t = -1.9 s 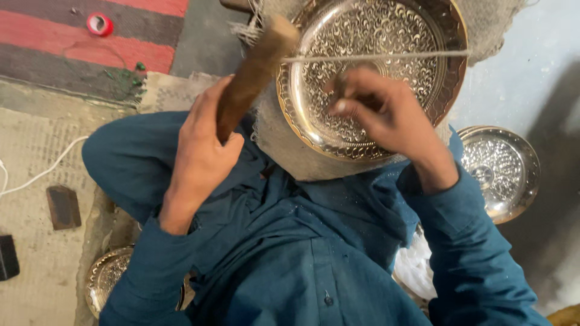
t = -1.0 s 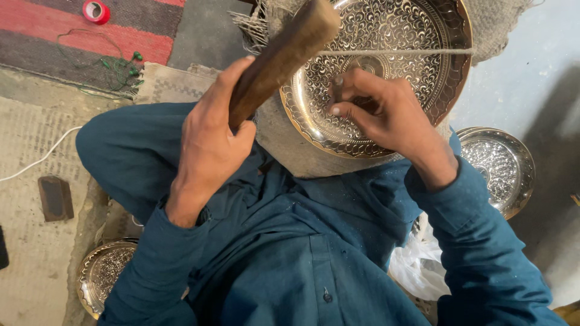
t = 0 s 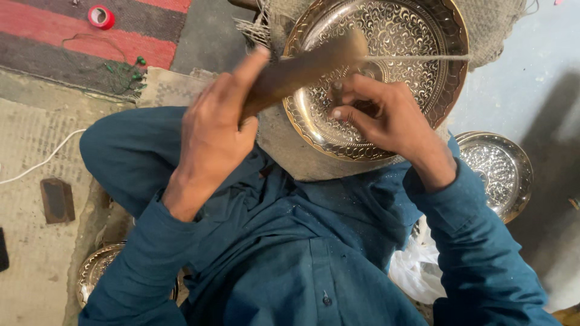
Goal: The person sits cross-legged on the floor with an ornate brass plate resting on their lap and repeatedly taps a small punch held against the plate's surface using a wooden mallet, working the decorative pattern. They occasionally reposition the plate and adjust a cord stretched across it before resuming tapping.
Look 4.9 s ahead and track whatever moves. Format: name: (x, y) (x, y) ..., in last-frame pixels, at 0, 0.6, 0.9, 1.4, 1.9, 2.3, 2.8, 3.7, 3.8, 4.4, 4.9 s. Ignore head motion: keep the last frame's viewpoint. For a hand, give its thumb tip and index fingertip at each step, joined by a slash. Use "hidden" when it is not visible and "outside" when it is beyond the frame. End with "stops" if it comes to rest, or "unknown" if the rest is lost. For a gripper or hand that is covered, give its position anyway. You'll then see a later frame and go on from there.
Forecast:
wooden stick mallet: (272, 85) (273, 93) (270, 74) (268, 92) (267, 78) (234, 107) (235, 239) (271, 215) stops
small metal punch: (334, 95) (335, 97) (333, 96) (334, 100) (328, 95) (398, 77) hidden hidden hidden hidden hidden
large ornate brass plate: (373, 71) (373, 71) (373, 71) (373, 71) (373, 71) (373, 71) (373, 71) (394, 68) (399, 69) (414, 59) (414, 59)
left hand: (253, 116)/(260, 54) (248, 120)/(260, 63) (255, 115)/(249, 52) (239, 114)/(257, 66) (244, 111)/(246, 50) (226, 149)/(222, 117) (223, 242)/(228, 223) (299, 70)/(295, 57) (299, 70)/(297, 54) (208, 94)/(211, 82) (252, 88)/(256, 75)
right hand: (336, 116)/(338, 98) (335, 114)/(337, 97) (334, 114)/(333, 97) (335, 113)/(330, 96) (333, 112)/(328, 96) (422, 65)/(431, 64) (459, 149)/(457, 160) (473, 146)/(469, 154) (482, 135)/(480, 144) (475, 135)/(471, 150) (448, 175)/(448, 181)

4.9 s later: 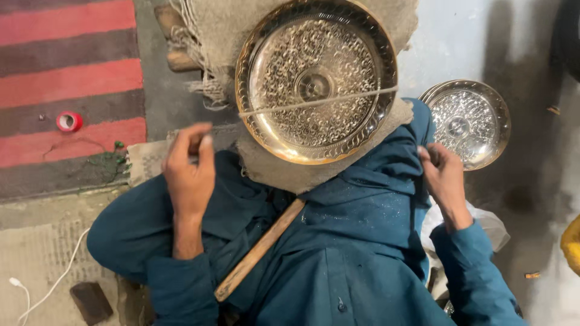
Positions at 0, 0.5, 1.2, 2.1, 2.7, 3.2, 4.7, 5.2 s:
large ornate brass plate: (315, 83) (315, 83) (315, 83) (315, 83) (312, 65) (321, 71) (306, 68) (307, 72)
beige cord: (318, 101) (312, 78) (310, 71) (311, 51) (302, 59) (302, 50) (304, 45) (304, 45)
left hand: (209, 140)/(208, 127) (226, 75)/(222, 66) (223, 63)/(222, 47) (215, 34)/(221, 14) (379, 55)/(370, 36) (380, 16)/outside (233, 88)/(230, 86) (230, 104)/(228, 98)
right hand: (419, 141)/(422, 146) (423, 126)/(422, 131) (411, 126)/(412, 120) (424, 81)/(428, 92) (426, 86)/(428, 92) (423, 108)/(425, 113) (427, 89)/(431, 106) (430, 86)/(430, 88)

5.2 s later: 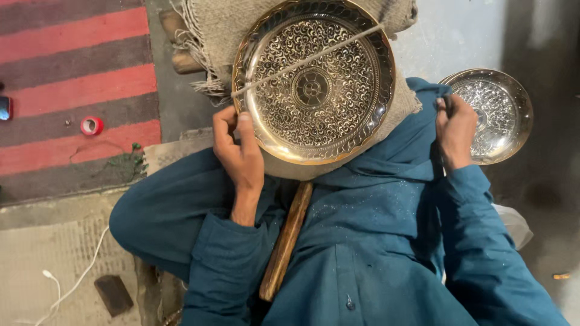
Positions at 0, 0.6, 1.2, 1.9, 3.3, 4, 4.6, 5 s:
wooden stick mallet: (287, 241) (287, 241) (287, 241) (287, 241) (287, 241) (275, 227) (213, 203) (226, 180)
small metal punch: hidden hidden hidden hidden hidden (339, 131) (301, 123) (294, 130)
left hand: (241, 115)/(240, 109) (217, 119)/(223, 111) (215, 119)/(222, 113) (220, 114)/(227, 108) (222, 145)/(225, 138) (281, 237)/(270, 231) (244, 222)/(228, 204) (244, 210)/(226, 181)
right hand: (438, 88)/(439, 90) (438, 82)/(445, 95) (437, 86)/(445, 94) (435, 89)/(443, 92) (447, 95)/(441, 117) (349, 136)/(339, 129) (306, 141)/(295, 119) (303, 143)/(301, 131)

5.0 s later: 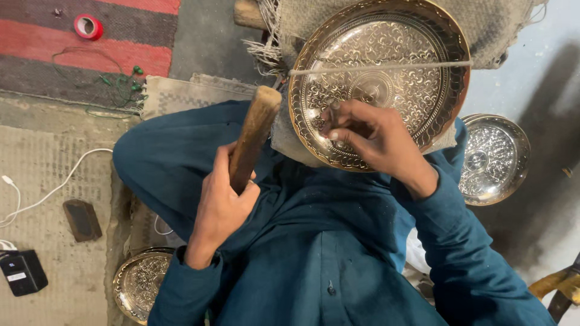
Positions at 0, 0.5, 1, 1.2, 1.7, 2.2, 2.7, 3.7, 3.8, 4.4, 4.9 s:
wooden stick mallet: (249, 149) (261, 136) (261, 129) (256, 127) (254, 116) (254, 101) (253, 118) (256, 110) (258, 118) (246, 115) (253, 136)
small metal punch: (330, 119) (327, 117) (330, 116) (329, 116) (329, 112) (326, 114) (327, 114) (323, 114) (326, 116) (337, 98) (331, 107)
left hand: (252, 181)/(242, 147) (246, 171)/(244, 124) (246, 151)/(259, 95) (239, 147)/(257, 94) (241, 138)/(253, 79) (244, 130)/(238, 70) (234, 136)/(249, 86) (240, 134)/(245, 82) (237, 141)/(249, 91) (229, 145)/(224, 97) (251, 165)/(238, 126)
right hand: (334, 136)/(336, 123) (331, 132)/(333, 119) (329, 131)/(331, 114) (329, 131)/(328, 113) (328, 128)/(328, 113) (327, 130)/(328, 115) (328, 128)/(328, 112) (328, 128)/(326, 114) (326, 130)/(328, 118) (341, 116)/(335, 96) (330, 125)/(333, 105)

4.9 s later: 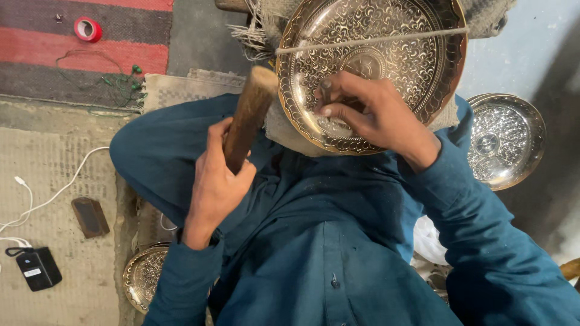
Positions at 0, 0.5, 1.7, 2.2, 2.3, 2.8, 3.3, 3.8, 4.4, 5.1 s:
wooden stick mallet: (245, 127) (257, 94) (253, 90) (247, 96) (248, 89) (234, 107) (226, 142) (244, 93) (242, 93) (245, 114)
small metal punch: (324, 95) (323, 94) (322, 92) (322, 96) (321, 95) (319, 94) (323, 87) (321, 88) (322, 88) (326, 83)
left hand: (249, 158)/(233, 119) (240, 130)/(244, 70) (241, 123)/(237, 65) (231, 120)/(239, 66) (239, 126)/(238, 65) (222, 128)/(230, 73) (241, 161)/(228, 139) (234, 127)/(223, 79) (225, 119)/(233, 60) (252, 154)/(238, 106)
right hand: (325, 113)/(326, 92) (322, 111)/(327, 97) (325, 107)/(319, 86) (325, 108)/(324, 97) (326, 110)/(326, 94) (323, 112)/(320, 96) (324, 108)/(323, 88) (321, 106)/(323, 93) (321, 106)/(324, 93) (326, 101)/(333, 88)

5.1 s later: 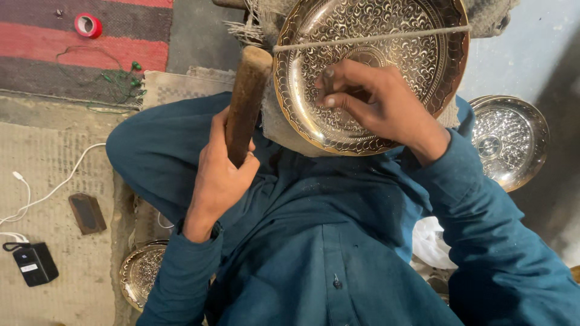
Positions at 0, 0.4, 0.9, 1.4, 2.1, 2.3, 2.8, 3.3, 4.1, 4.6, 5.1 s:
wooden stick mallet: (245, 113) (248, 102) (253, 91) (246, 96) (240, 87) (242, 91) (235, 92) (242, 102) (249, 75) (242, 77) (238, 70)
small metal punch: (326, 83) (320, 85) (318, 89) (320, 89) (314, 87) (315, 85) (321, 73) (332, 74) stops
left hand: (252, 154)/(238, 105) (250, 141)/(233, 91) (243, 128)/(231, 65) (228, 123)/(236, 70) (231, 116)/(223, 55) (223, 118)/(226, 62) (225, 128)/(216, 77) (240, 142)/(225, 91) (230, 106)/(240, 38) (228, 100)/(248, 38) (217, 92)/(234, 29)
right hand: (325, 101)/(333, 88) (324, 104)/(326, 87) (323, 105)/(322, 92) (323, 106)/(325, 93) (324, 103)/(318, 89) (323, 101)/(317, 89) (322, 91)/(325, 83) (329, 93)/(331, 77) (325, 91)/(332, 81) (327, 91)/(339, 85) (325, 92)/(327, 76)

